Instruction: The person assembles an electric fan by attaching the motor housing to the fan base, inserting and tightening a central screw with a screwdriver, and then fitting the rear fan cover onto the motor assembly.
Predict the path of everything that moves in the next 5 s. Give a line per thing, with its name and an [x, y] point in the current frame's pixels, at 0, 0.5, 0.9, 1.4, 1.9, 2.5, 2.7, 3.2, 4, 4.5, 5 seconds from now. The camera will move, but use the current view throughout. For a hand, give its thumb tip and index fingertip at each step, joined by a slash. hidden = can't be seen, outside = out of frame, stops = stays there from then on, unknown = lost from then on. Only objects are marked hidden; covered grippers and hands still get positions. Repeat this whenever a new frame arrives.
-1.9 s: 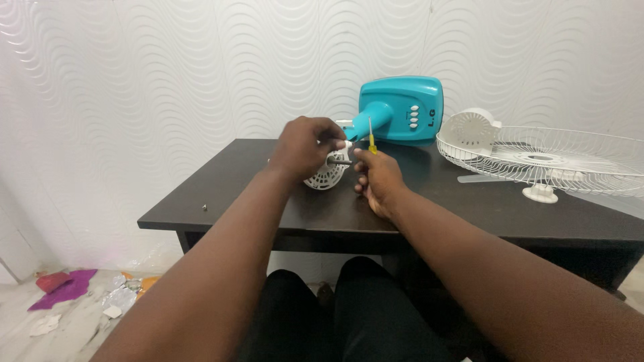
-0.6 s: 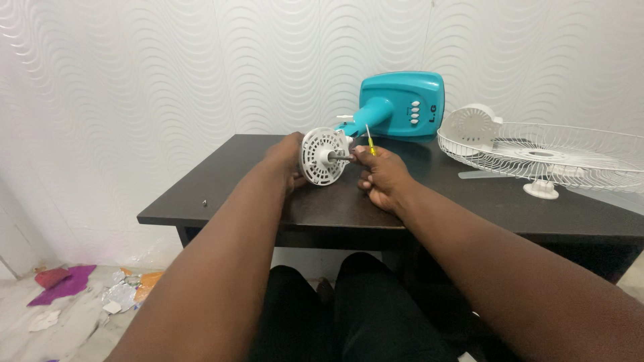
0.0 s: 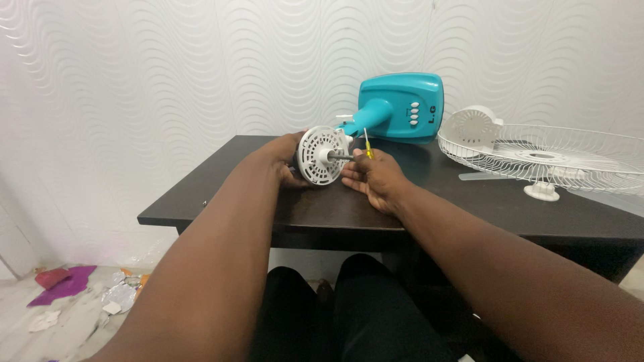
yellow screwdriver: [368, 150] [367, 149] [359, 146] [355, 147] [343, 135] [335, 136] [339, 134] [356, 151] [358, 160] stops
left hand: [306, 130]/[320, 146] [297, 129]/[310, 145] [297, 129]/[308, 145] [299, 132]/[311, 145] [303, 132]/[315, 148] [306, 133]/[317, 147] [307, 133]/[316, 147] [303, 130]/[315, 146] [300, 134]/[307, 150] stops
right hand: [356, 150]/[352, 156] [353, 151]/[349, 156] [345, 149]/[342, 152] [340, 152]/[345, 154] [343, 152]/[342, 139] [342, 149]/[338, 137] [344, 150]/[342, 133] [345, 158]/[365, 148] [359, 166]/[360, 156] [358, 165]/[354, 149] [361, 161]/[367, 144]

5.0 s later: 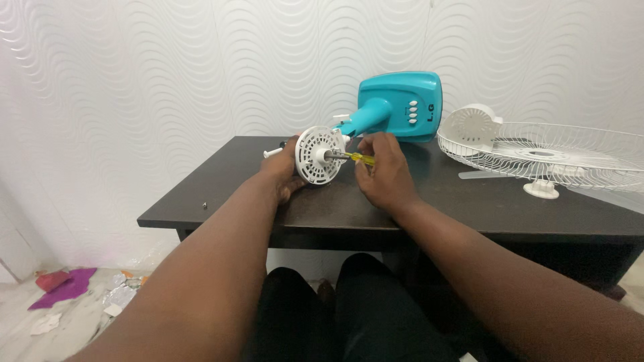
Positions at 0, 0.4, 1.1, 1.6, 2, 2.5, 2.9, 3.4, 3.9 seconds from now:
right hand: [359, 160]/[364, 144] [364, 150]/[377, 143] [364, 151]/[377, 145] [361, 148]/[374, 149] [360, 154]/[375, 166] [363, 154]/[380, 166] [362, 152]/[376, 158] [360, 153]/[378, 160] [357, 155]/[371, 158]

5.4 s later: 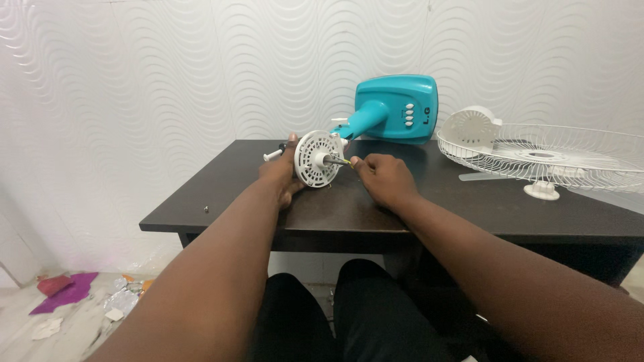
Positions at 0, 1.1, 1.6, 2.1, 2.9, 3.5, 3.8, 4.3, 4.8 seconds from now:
teal fan body with white motor housing: [317, 158] [303, 156] [304, 155] [303, 156] [305, 154] [305, 154] [305, 154] [308, 156] [311, 155]
yellow screwdriver: [348, 163] [338, 174] [339, 179] [339, 179] [341, 179] [357, 180] hidden hidden hidden
left hand: [293, 136]/[300, 157] [269, 140]/[287, 161] [268, 139]/[285, 163] [270, 164]/[267, 164] [230, 195]/[222, 195] [341, 179]/[332, 179] [340, 174]/[336, 175] [297, 159]/[282, 164] [303, 152]/[281, 162]
right hand: [352, 158]/[368, 178] [339, 178]/[351, 182] [338, 183]/[350, 182] [338, 182]/[349, 183] [338, 183]/[349, 183] [346, 182]/[352, 173] [340, 184]/[343, 174] [341, 174]/[345, 170] [341, 179]/[340, 174]

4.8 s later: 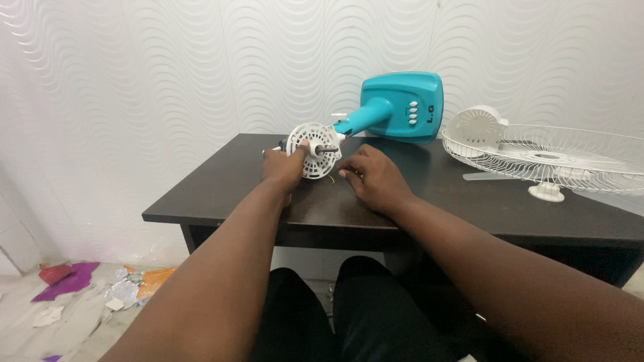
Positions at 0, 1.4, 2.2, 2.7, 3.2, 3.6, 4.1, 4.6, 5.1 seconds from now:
yellow screwdriver: hidden hidden hidden [358, 173] [350, 171] [346, 162] stops
right hand: [342, 175]/[342, 169] [331, 161]/[334, 157] [326, 165]/[328, 159] [360, 178]/[367, 163] [358, 174]/[358, 163] [355, 168]/[354, 156] [352, 174]/[346, 161] [346, 171]/[359, 153] [346, 168]/[359, 155]

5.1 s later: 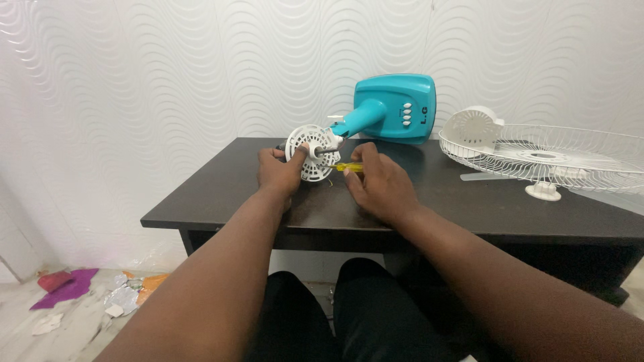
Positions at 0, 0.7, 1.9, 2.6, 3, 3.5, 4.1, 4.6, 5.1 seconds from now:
right hand: [345, 170]/[357, 157] [344, 168]/[363, 169] [343, 171]/[352, 157] [344, 170]/[361, 175] [341, 172]/[353, 158] [344, 175]/[353, 159] [345, 171]/[357, 157] [343, 172]/[357, 164] [344, 172]/[357, 167]

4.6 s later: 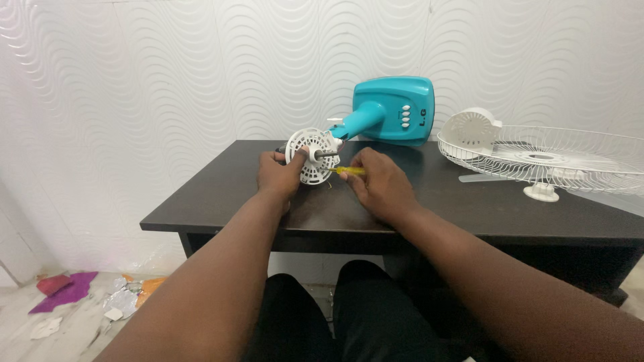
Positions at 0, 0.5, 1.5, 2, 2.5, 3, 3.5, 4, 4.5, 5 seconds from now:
right hand: [342, 174]/[356, 166] [343, 174]/[356, 169] [346, 171]/[357, 177] [346, 176]/[354, 173] [346, 173]/[359, 177] [345, 178]/[354, 168] [344, 176]/[354, 173] [345, 175]/[357, 177] [347, 174]/[361, 187] [351, 173]/[365, 185]

